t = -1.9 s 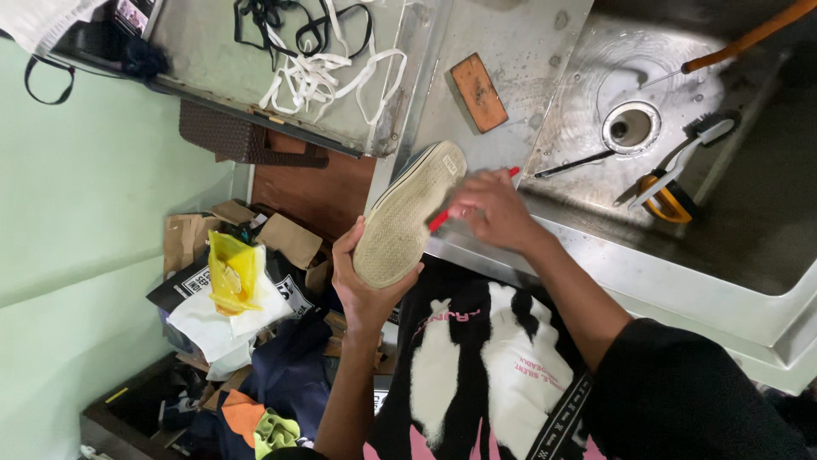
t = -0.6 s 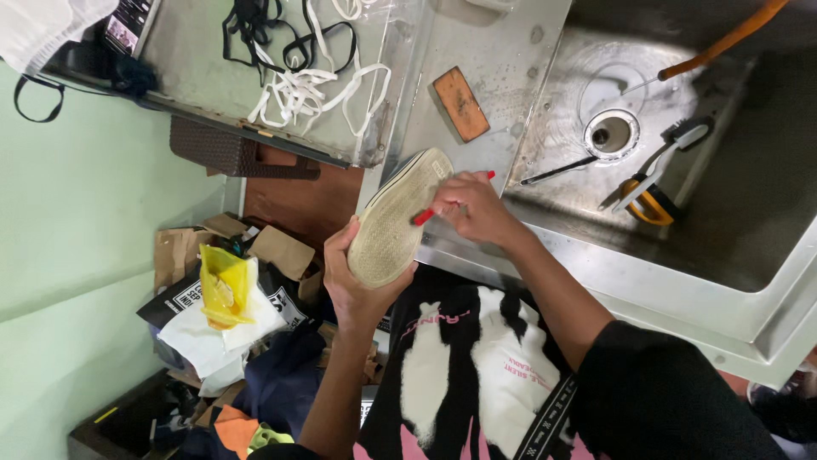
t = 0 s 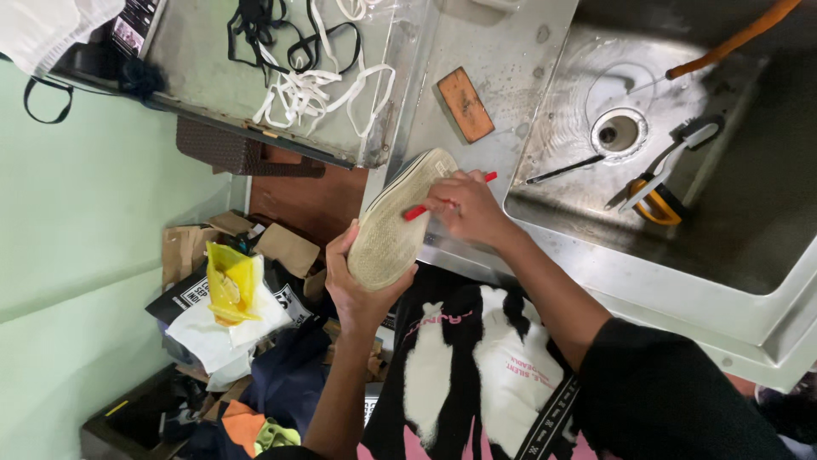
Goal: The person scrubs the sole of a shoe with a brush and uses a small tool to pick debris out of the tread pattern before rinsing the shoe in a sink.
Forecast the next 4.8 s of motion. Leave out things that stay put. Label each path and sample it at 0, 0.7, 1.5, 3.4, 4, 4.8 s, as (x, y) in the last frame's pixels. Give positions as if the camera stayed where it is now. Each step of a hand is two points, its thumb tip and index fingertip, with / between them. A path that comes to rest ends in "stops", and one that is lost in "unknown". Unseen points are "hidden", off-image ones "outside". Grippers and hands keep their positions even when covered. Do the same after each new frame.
blue sneaker with cream sole: (398, 220) (406, 220) (409, 197) (406, 204) (418, 196) (385, 190)
red toothbrush: (449, 195) (493, 227) (464, 216) stops
left hand: (414, 262)/(355, 229) (424, 267)/(363, 225) (421, 240)/(362, 185) (429, 270)/(353, 205) (434, 249)/(368, 197) (396, 237)/(355, 169)
right hand: (427, 211)/(430, 221) (470, 225)/(472, 227) (683, 196)/(680, 183) (565, 167)/(567, 170) (578, 165)/(585, 174) (584, 190)/(580, 175)

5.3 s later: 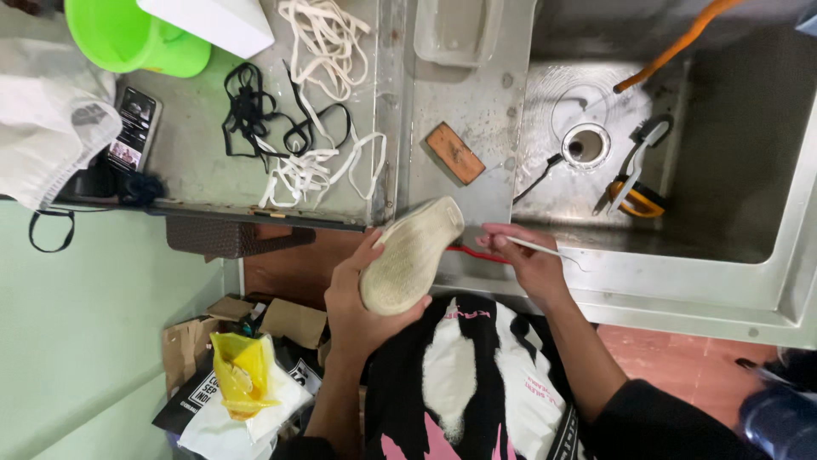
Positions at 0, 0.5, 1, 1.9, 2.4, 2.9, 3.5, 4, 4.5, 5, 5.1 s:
blue sneaker with cream sole: (410, 256) (610, 236) (693, 263) (641, 260) (655, 267) (670, 279) (670, 285) (675, 295) (687, 303) (676, 300) (665, 295)
white double-ended pick tool: (536, 247) outside outside outside outside outside (705, 450) (726, 455) outside (754, 459) (746, 459)
left hand: (431, 298)/(378, 245) (538, 356)/(438, 291) (594, 400)/(487, 305) (571, 386)/(472, 330) (577, 394)/(473, 315) (578, 406)/(496, 332) (582, 408)/(492, 335) (575, 417)/(500, 341) (574, 421)/(486, 333) (569, 419)/(488, 327) (575, 409)/(492, 329)
right hand: (493, 238)/(487, 227) (737, 300)/(809, 329) (727, 421)/outside (632, 411)/(650, 442) (663, 434)/(705, 458) (645, 417)/outside (645, 394)/(648, 447) (653, 403)/(675, 448) (699, 411)/outside (664, 405)/(687, 448) (678, 414)/(705, 456)

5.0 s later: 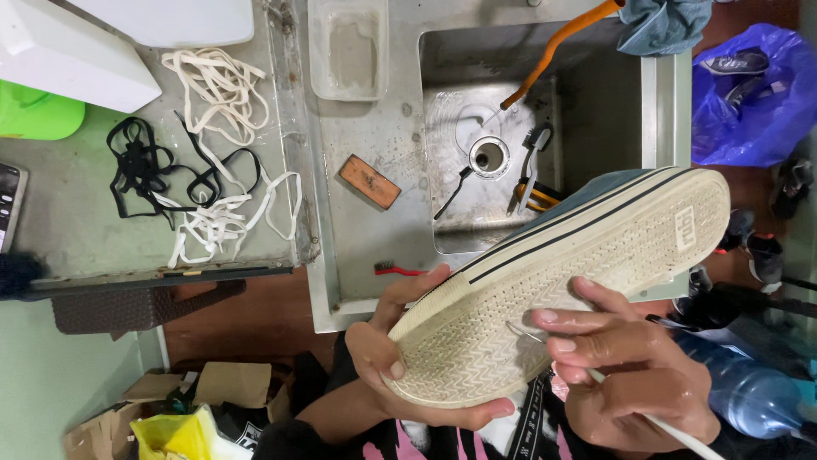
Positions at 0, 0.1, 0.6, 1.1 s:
blue sneaker with cream sole: (559, 284) (552, 281) (547, 283) (538, 281)
white double-ended pick tool: (634, 405) (628, 406) (644, 402) (646, 389)
right hand: (565, 377)/(589, 410) (574, 383)/(602, 412) (575, 372)/(605, 411) (571, 358)/(616, 392)

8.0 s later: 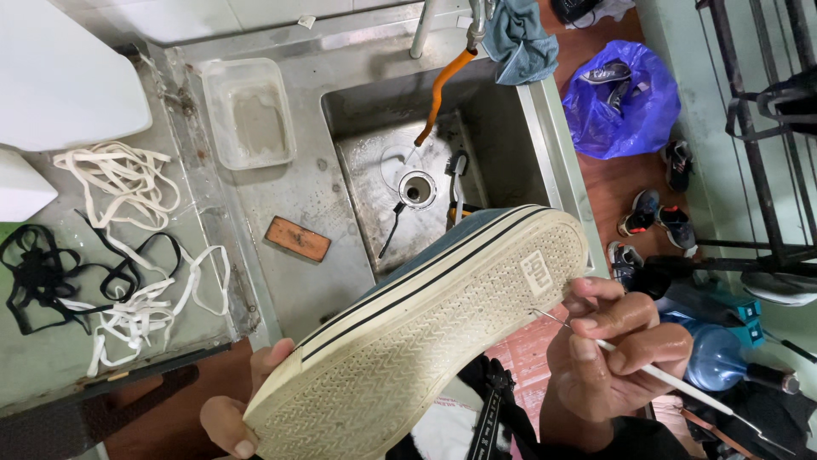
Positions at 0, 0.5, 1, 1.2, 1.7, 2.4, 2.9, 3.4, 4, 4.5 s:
blue sneaker with cream sole: hidden hidden (432, 332) (442, 342) (440, 345) (439, 343) (441, 344) (444, 346) (440, 344) (433, 336)
white double-ended pick tool: (657, 372) (660, 350) (633, 408) (613, 394) (605, 391) (599, 387) (619, 388) (614, 385) (604, 381) (613, 360)
right hand: (585, 335)/(622, 359) (594, 323)/(632, 344) (581, 348)/(612, 385) (550, 349)/(588, 387) (544, 349)/(581, 384) (541, 349)/(578, 382) (553, 343)/(591, 379) (554, 336)/(590, 372) (545, 332)/(579, 364) (549, 315)/(582, 343)

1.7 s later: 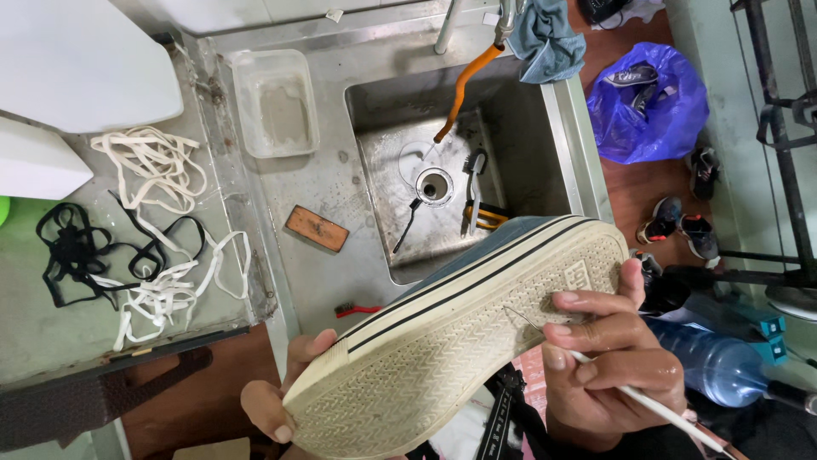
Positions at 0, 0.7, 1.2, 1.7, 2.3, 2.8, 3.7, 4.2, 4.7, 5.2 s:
blue sneaker with cream sole: (453, 335) (452, 334) (454, 334) (457, 336) (453, 335) (446, 326) (438, 315) (431, 308) stops
white double-ended pick tool: (619, 386) (612, 382) (633, 384) (628, 381) (618, 377) (628, 357) (616, 336) (593, 372) (564, 341) (550, 367)
left hand: outside/(291, 434) (314, 457)/(290, 439) (320, 458)/(293, 437) outside/(297, 432) outside/(296, 431) (404, 459)/(304, 415) (404, 434)/(313, 402) (413, 421)/(315, 395) (408, 423)/(322, 390) (395, 427)/(299, 385)
right hand: (558, 342)/(594, 378) (555, 342)/(591, 376) (567, 337)/(605, 374) (569, 331)/(604, 367) (560, 326)/(593, 359) (565, 309)/(597, 338) (544, 290)/(572, 312) (569, 287)/(547, 277) (557, 284)/(534, 262) (534, 317)/(499, 295)

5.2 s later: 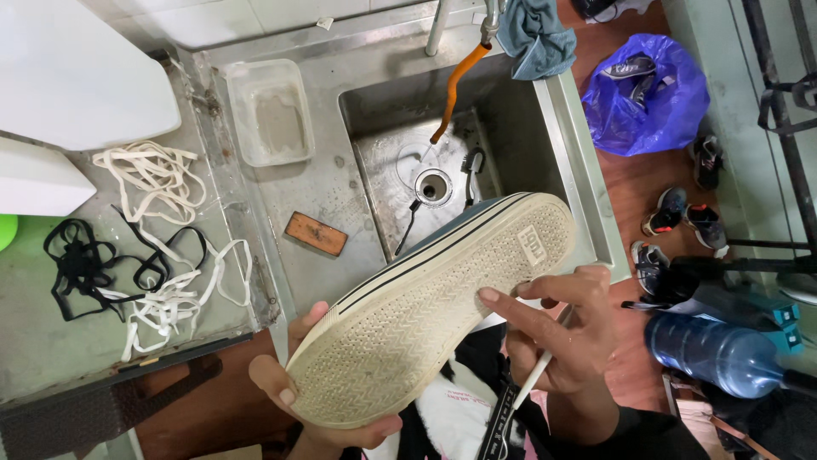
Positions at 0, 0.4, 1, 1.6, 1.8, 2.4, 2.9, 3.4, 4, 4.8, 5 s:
blue sneaker with cream sole: (428, 309) (424, 302) (420, 288) (404, 277) (394, 280) (405, 289) (415, 299) (423, 296) (430, 302) (433, 303) (427, 307)
white double-ended pick tool: (544, 360) (559, 364) (525, 344) (562, 298) (590, 319) (566, 324) (499, 375) (507, 345) (521, 323) (581, 241) (601, 226)
left hand: (394, 426)/(298, 387) (390, 424)/(297, 388) (404, 397)/(311, 371) (401, 402)/(302, 370) (408, 395)/(310, 372) (413, 392)/(323, 369) (422, 394)/(338, 360) (429, 396)/(348, 368) (434, 400)/(349, 371) (422, 404)/(335, 370) (407, 411)/(322, 374)
right hand: (527, 311)/(491, 290) (525, 305)/(524, 300) (509, 292)/(509, 295) (527, 259)/(542, 261) (621, 319)/(551, 264) (503, 321)/(526, 320) (435, 370)/(436, 368) (432, 349)/(443, 341) (438, 323)/(458, 321) (508, 240)/(531, 250) (534, 224)/(555, 233)

